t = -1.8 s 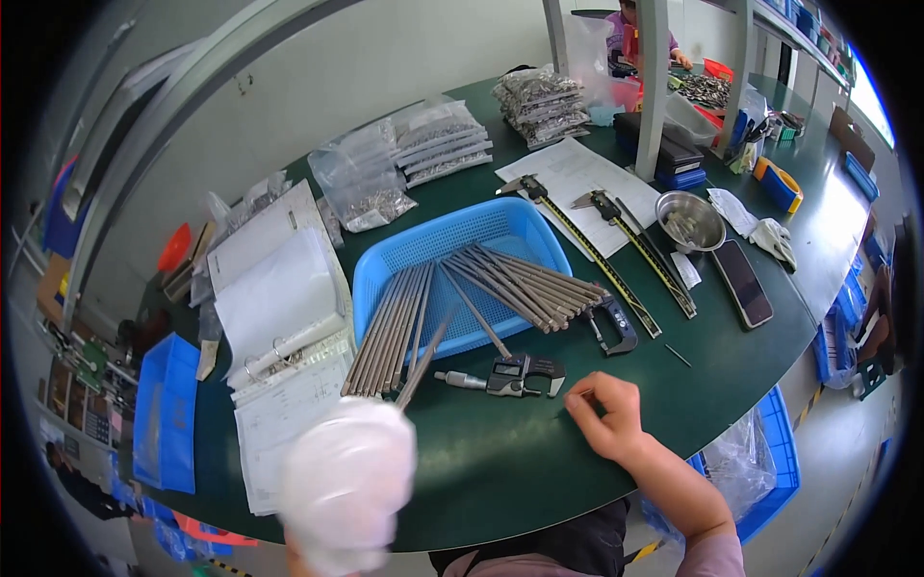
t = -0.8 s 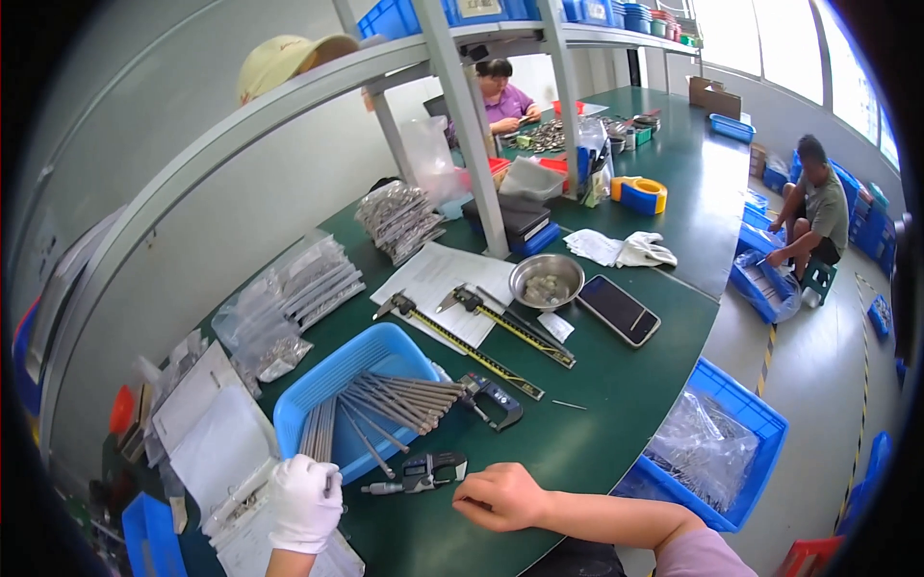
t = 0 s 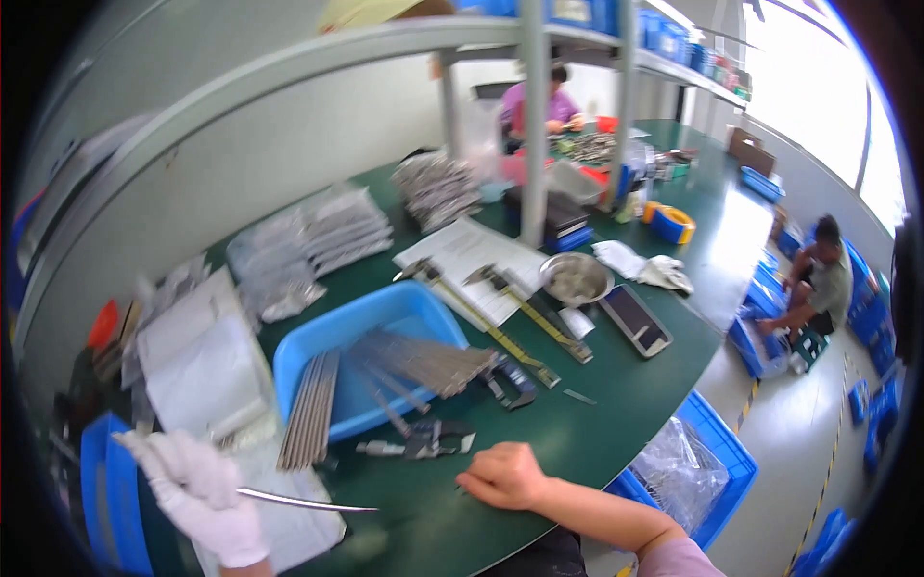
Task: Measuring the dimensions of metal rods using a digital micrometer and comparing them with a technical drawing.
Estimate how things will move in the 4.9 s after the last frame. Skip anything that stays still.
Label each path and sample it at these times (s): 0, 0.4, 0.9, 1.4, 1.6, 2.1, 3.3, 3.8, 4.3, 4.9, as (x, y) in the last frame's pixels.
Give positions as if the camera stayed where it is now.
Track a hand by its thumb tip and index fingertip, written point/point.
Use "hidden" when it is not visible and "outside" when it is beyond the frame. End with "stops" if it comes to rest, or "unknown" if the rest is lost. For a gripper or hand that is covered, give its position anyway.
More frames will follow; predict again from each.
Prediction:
steel rod: (253, 493) (352, 530) (348, 536) (356, 531) (356, 528) (355, 527) (361, 537) (364, 536) (366, 537) (378, 539)
thin metal pin gauge: (461, 488) (426, 525) (419, 539) (426, 535) (424, 534) (424, 541) (411, 543) (374, 536) (365, 537) (376, 542)
left hand: (126, 440)/(175, 484) (249, 503)/(298, 535) (245, 497)/(282, 525) (266, 487)/(293, 525) (270, 487)/(294, 516) (271, 490)/(296, 517) (274, 494)/(298, 527) (281, 493)/(303, 525) (285, 495)/(307, 527) (295, 490)/(312, 502)
right hand: (460, 479)/(486, 481) (439, 525)/(451, 523) (423, 534)/(437, 532) (431, 527)/(445, 527) (431, 527)/(444, 527) (430, 536)/(444, 535) (411, 544)/(432, 538) (379, 535)/(397, 530) (373, 539)/(392, 533) (381, 541)/(392, 537)

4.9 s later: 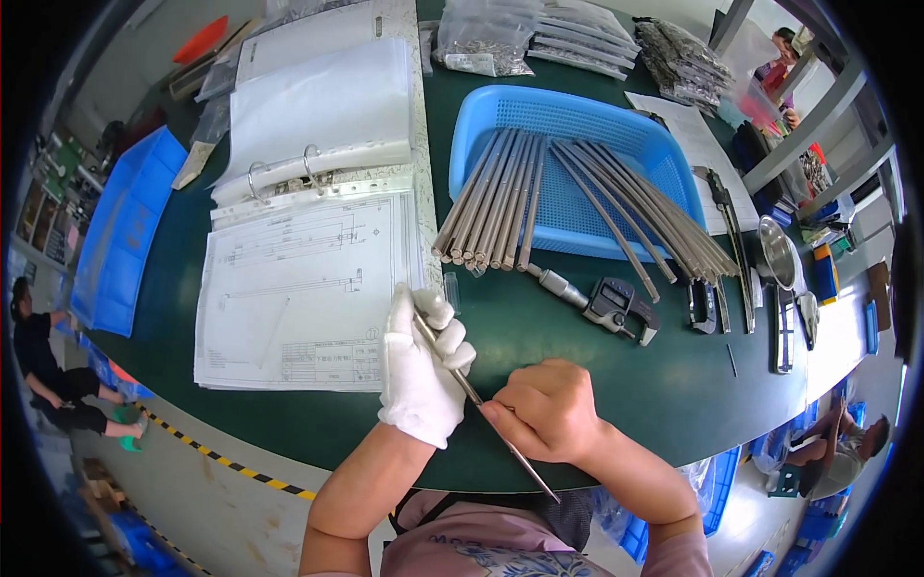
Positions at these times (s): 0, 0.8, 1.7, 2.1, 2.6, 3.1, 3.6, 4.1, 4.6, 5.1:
steel rod: (474, 397) (470, 403) (475, 405) (475, 404) (472, 405) (657, 352) (627, 238) hidden hidden hidden
thin metal pin gauge: (482, 405) (492, 415) (539, 452) (536, 456) (530, 459) (605, 336) (594, 373) hidden hidden hidden
left hand: (397, 286)/(424, 315) (389, 286)/(390, 361) (387, 289)/(392, 358) (393, 291)/(395, 357) (387, 290)/(391, 354) (615, 576)/(490, 543) (620, 326)/(626, 305) (608, 277)/(606, 234) (605, 381)/(587, 374) (617, 356)/(605, 370)
right hand: (490, 408)/(508, 407) (503, 415)/(518, 417) (544, 454)/(560, 454) (542, 458)/(558, 457) (533, 461)/(548, 458) (621, 362)/(614, 346) (602, 391)/(599, 381) (604, 374)/(605, 358) (598, 383)/(614, 381) (635, 381)/(634, 365)

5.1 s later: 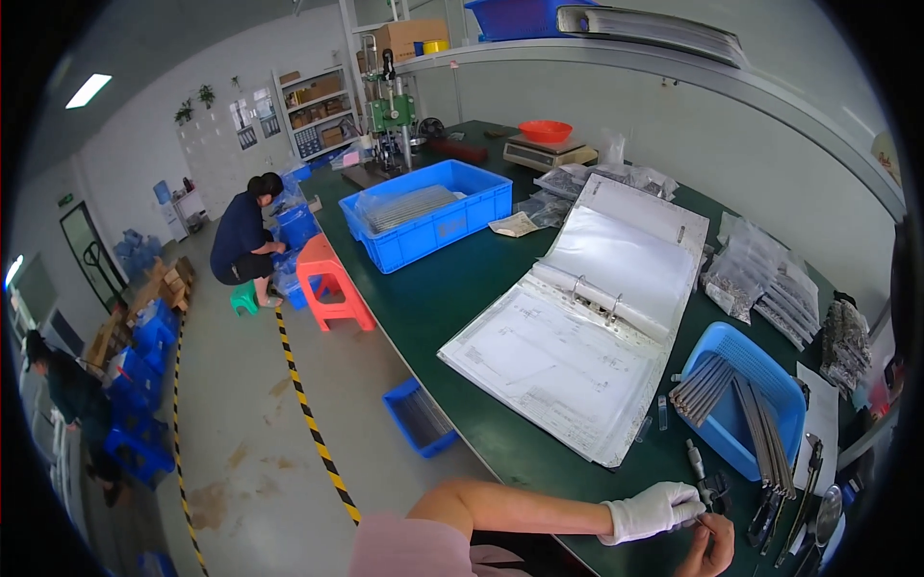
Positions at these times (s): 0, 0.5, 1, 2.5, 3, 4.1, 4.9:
steel rod: (712, 397) (712, 397) (723, 395) (629, 484) (624, 482) stops
thin metal pin gauge: hidden (690, 512) hidden (648, 493) (635, 483) stops
left hand: (703, 508)/(689, 518) (667, 436)/(685, 420) (679, 426)/(695, 422) (635, 386)/(647, 422) (633, 395)/(644, 420) (635, 404)/(639, 424) (636, 402)/(639, 424)
right hand: (706, 524)/(709, 518) (695, 514)/(710, 509) (669, 518)/(681, 515) (653, 504)/(663, 498) (642, 493)/(651, 486) (635, 487)/(641, 478) (641, 483)/(641, 480)

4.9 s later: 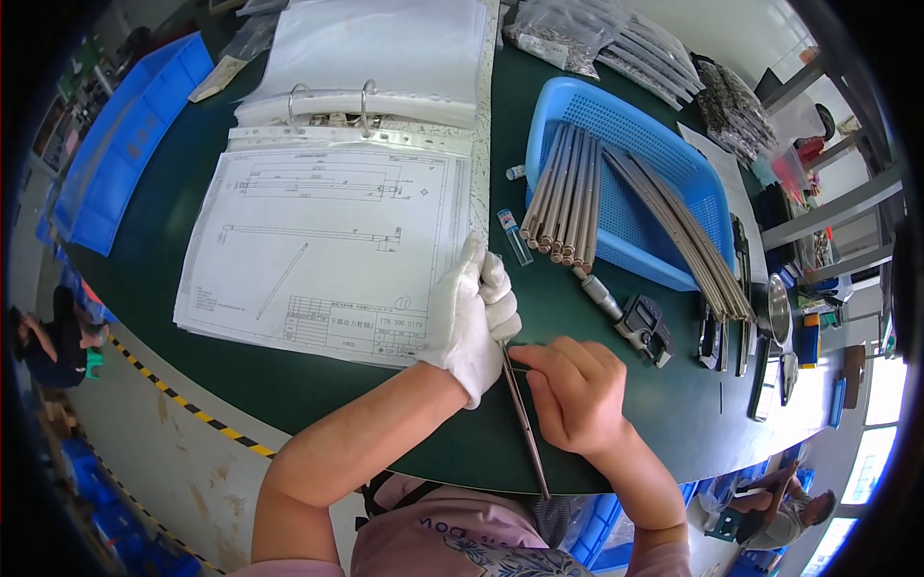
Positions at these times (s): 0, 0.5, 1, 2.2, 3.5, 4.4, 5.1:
steel rod: (511, 378) (511, 377) (512, 378) (512, 380) (507, 384) (502, 382) (454, 440)
thin metal pin gauge: (520, 369) (539, 431) (539, 438) (537, 386) (527, 392) (533, 451) (596, 405)
left hand: (470, 239)/(490, 277) (472, 235)/(486, 275) (475, 236)/(490, 273) (489, 234)/(465, 300) (485, 240)/(461, 307) (482, 238)/(460, 307) (322, 304)/(354, 424)
right hand: (535, 373)/(532, 366) (544, 433)/(571, 439) (541, 443)/(573, 451) (553, 381)/(561, 400) (543, 403)/(553, 409) (541, 455)/(557, 458) (614, 406)/(603, 427)

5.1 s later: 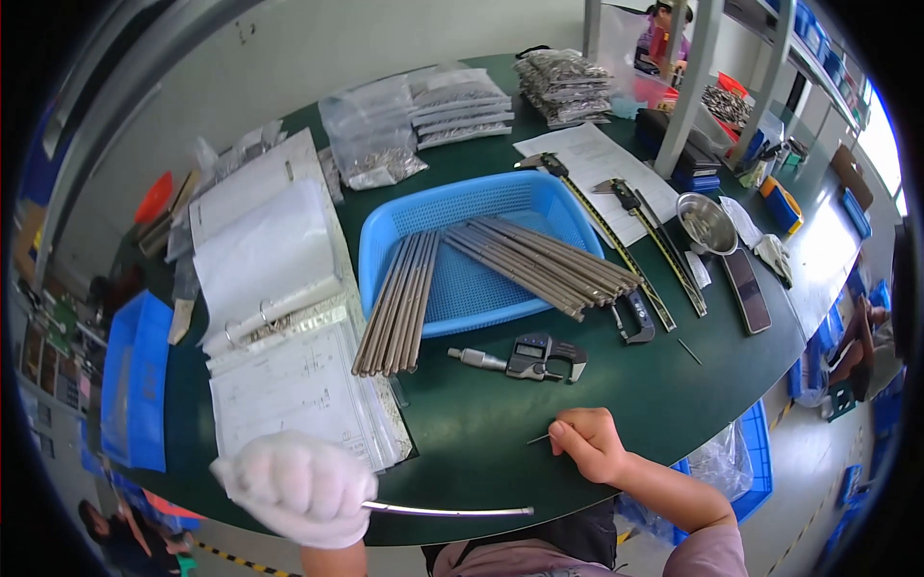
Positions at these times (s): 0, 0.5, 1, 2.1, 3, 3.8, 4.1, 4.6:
steel rod: (378, 506) (448, 472) (596, 370) (487, 278) stops
steel rod: (424, 303) (424, 303) (424, 303) (424, 303) (427, 283) (381, 198) (325, 394) (401, 435)
thin metal pin gauge: (539, 439) hidden hidden hidden hidden hidden hidden (525, 423)
left hand: (228, 451)/(277, 497) (578, 449)/(527, 432) (632, 569)/(501, 508) (515, 233)/(505, 252) (412, 356)/(415, 346) (325, 131)/(349, 149) (113, 308)/(176, 347) (294, 373)/(322, 399)
right hand: (553, 433)/(560, 452) (530, 457)/(542, 461) (527, 459)/(541, 461) (518, 472)/(532, 468) (515, 472)/(532, 468) (525, 444)/(529, 435) (551, 435)/(560, 431) (542, 450)/(527, 435)

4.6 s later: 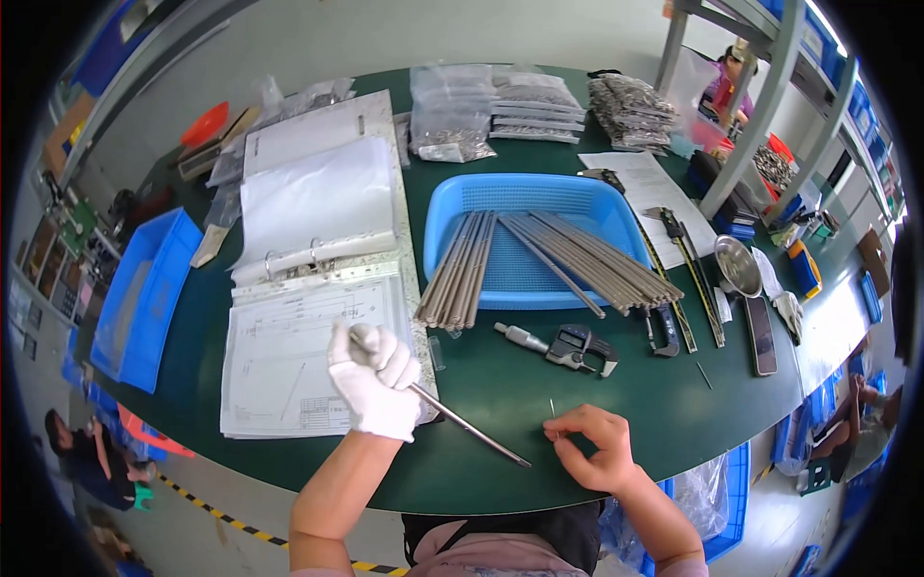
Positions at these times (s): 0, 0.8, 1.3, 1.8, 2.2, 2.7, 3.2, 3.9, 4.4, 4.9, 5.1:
steel rod: (432, 401) (377, 393) (376, 391) (382, 392) (390, 394) (394, 389) (400, 394) (393, 394) (373, 388) (373, 385) hidden
thin metal pin gauge: (552, 410) (446, 397) (446, 399) (439, 399) (440, 403) (485, 445) (480, 446) (470, 414) (452, 408) stops
left hand: (334, 319)/(362, 349) (390, 329)/(407, 340) (392, 328)/(408, 343) (392, 330)/(406, 343) (393, 330)/(406, 346) (390, 327)/(405, 344) (388, 332)/(403, 344) (372, 318)/(377, 367) stops
right hand: (561, 440)/(553, 421) (462, 400)/(456, 391) (464, 400)/(458, 393) (463, 407)/(452, 398) (458, 407)/(451, 401) (501, 443)/(496, 435) (496, 452)/(490, 445) (490, 414)/(485, 409) (472, 407)/(464, 401) (463, 414)/(460, 410) (466, 414)/(462, 410)

